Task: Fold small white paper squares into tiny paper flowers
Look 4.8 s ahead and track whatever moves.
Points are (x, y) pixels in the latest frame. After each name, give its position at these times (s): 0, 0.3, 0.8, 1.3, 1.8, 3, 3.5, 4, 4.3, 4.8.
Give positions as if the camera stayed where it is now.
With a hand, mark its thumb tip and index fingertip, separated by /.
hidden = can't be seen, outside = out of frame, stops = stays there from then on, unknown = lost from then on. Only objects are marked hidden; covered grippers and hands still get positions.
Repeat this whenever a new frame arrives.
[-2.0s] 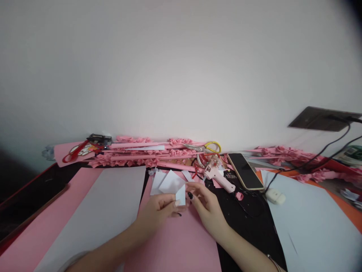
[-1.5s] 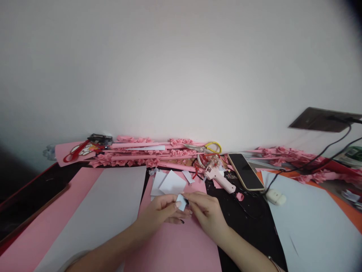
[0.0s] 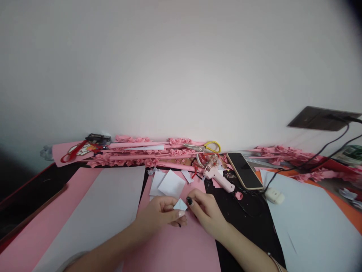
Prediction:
small folded white paper: (180, 206) (180, 210) (181, 206) (180, 207) (180, 211) (186, 211) (184, 197) (181, 198) (180, 198) (180, 201)
left hand: (185, 212)/(185, 214) (186, 219)/(185, 218) (186, 211)/(183, 215) (185, 210)/(184, 215) (186, 215)/(183, 219) (186, 217)/(185, 206) (182, 204)/(187, 194) (181, 199)/(190, 196) (180, 200)/(187, 194) (179, 204)/(186, 195)
right hand: (188, 201)/(189, 210) (183, 206)/(187, 219) (184, 203)/(187, 217) (184, 203)/(187, 218) (182, 206)/(190, 220) (185, 200)/(197, 212) (189, 192)/(193, 209) (186, 200)/(190, 215) (186, 201)/(189, 212) (187, 204)/(181, 198)

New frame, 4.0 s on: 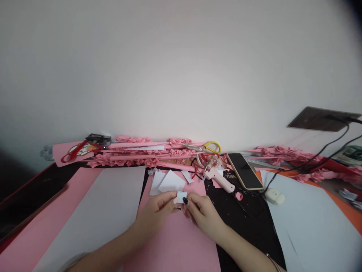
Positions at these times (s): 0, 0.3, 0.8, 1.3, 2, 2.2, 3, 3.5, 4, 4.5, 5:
small folded white paper: (181, 198) (180, 198) (180, 202) (181, 199) (181, 203) (181, 204) (178, 201) (178, 201) (178, 202) (182, 211) (183, 212)
left hand: (181, 199)/(190, 197) (180, 200)/(187, 194) (179, 205)/(186, 195) (179, 204)/(186, 193) (183, 204)/(188, 202) (182, 204)/(187, 204) (178, 196)/(183, 194) (179, 196)/(184, 194) (181, 199)/(184, 197) (184, 211)/(182, 207) (185, 210)/(182, 203)
right hand: (186, 200)/(190, 216) (186, 201)/(189, 212) (187, 205)/(181, 198) (191, 202)/(183, 195) (190, 204)/(182, 195) (189, 202)/(182, 200) (191, 210)/(180, 198) (190, 213)/(177, 198) (192, 210)/(178, 200) (186, 203)/(191, 214) (187, 203)/(194, 216)

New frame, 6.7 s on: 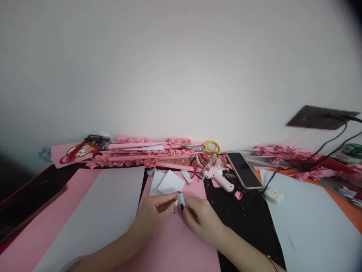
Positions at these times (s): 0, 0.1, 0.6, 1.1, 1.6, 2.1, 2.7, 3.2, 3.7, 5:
small folded white paper: (180, 200) (180, 201) (178, 204) (178, 203) (184, 199) (180, 209) (180, 212) (181, 212) (180, 213) (181, 207)
left hand: (177, 203)/(184, 195) (177, 204)/(184, 196) (174, 203)/(175, 201) (175, 203)/(177, 202) (174, 198)/(179, 195) (180, 200)/(177, 223) (183, 206)/(178, 225) (182, 205)/(176, 224) (184, 209)/(176, 225) (183, 207)/(179, 213)
right hand: (186, 210)/(190, 217) (186, 210)/(190, 217) (185, 215)/(187, 222) (185, 214)/(187, 222) (189, 199)/(192, 212) (183, 207)/(188, 222) (183, 207)/(188, 223) (184, 207)/(189, 222) (184, 207)/(189, 222) (185, 204)/(191, 219)

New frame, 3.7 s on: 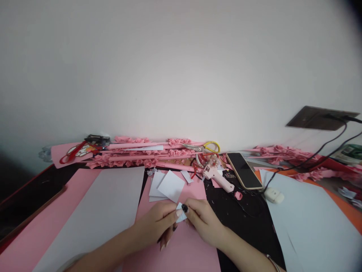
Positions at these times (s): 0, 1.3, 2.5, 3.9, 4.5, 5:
left hand: (184, 210)/(176, 225) (183, 208)/(180, 214) (181, 209)/(179, 211) (183, 209)/(180, 214) stops

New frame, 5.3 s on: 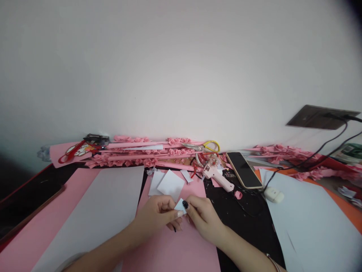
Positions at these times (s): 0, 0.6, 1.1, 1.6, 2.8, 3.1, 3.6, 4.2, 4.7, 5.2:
left hand: (184, 212)/(177, 217) (185, 210)/(179, 218) (181, 204)/(180, 214) (182, 204)/(181, 216) (178, 204)/(172, 218) (178, 203)/(170, 216) (179, 209)/(170, 222) (178, 203)/(178, 219) (179, 201)/(183, 211) (176, 203)/(181, 213)
right hand: (185, 203)/(190, 218) (185, 205)/(190, 220) (186, 203)/(191, 218) (186, 204)/(190, 217) (185, 201)/(191, 215) (187, 199)/(196, 213) (183, 206)/(188, 219) (185, 205)/(184, 219) (186, 201)/(192, 216) (187, 207)/(181, 198)

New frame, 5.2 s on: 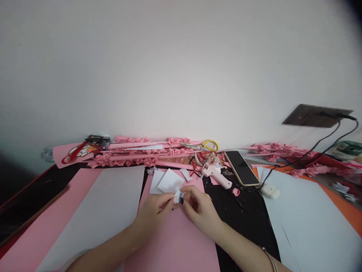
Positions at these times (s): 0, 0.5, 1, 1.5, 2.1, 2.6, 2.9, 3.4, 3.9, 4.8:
small folded white paper: (178, 197) (178, 195) (178, 197) (180, 196) (179, 200) (178, 201) (177, 201) (175, 200) (176, 201) (180, 210)
left hand: (176, 200)/(180, 209) (176, 198)/(179, 210) (175, 200)/(179, 209) (175, 201)/(175, 214) (180, 201)/(187, 200) (180, 201)/(183, 210) (179, 196)/(182, 203) (177, 193)/(182, 199) (180, 197)/(184, 199) (183, 208)/(186, 214)
right hand: (186, 203)/(180, 195) (188, 201)/(179, 192) (186, 204)/(179, 193) (188, 200)/(181, 192) (189, 199)/(180, 196) (188, 200)/(180, 198) (187, 203)/(179, 198) (187, 209)/(176, 195) (189, 203)/(178, 197) (185, 201)/(189, 215)

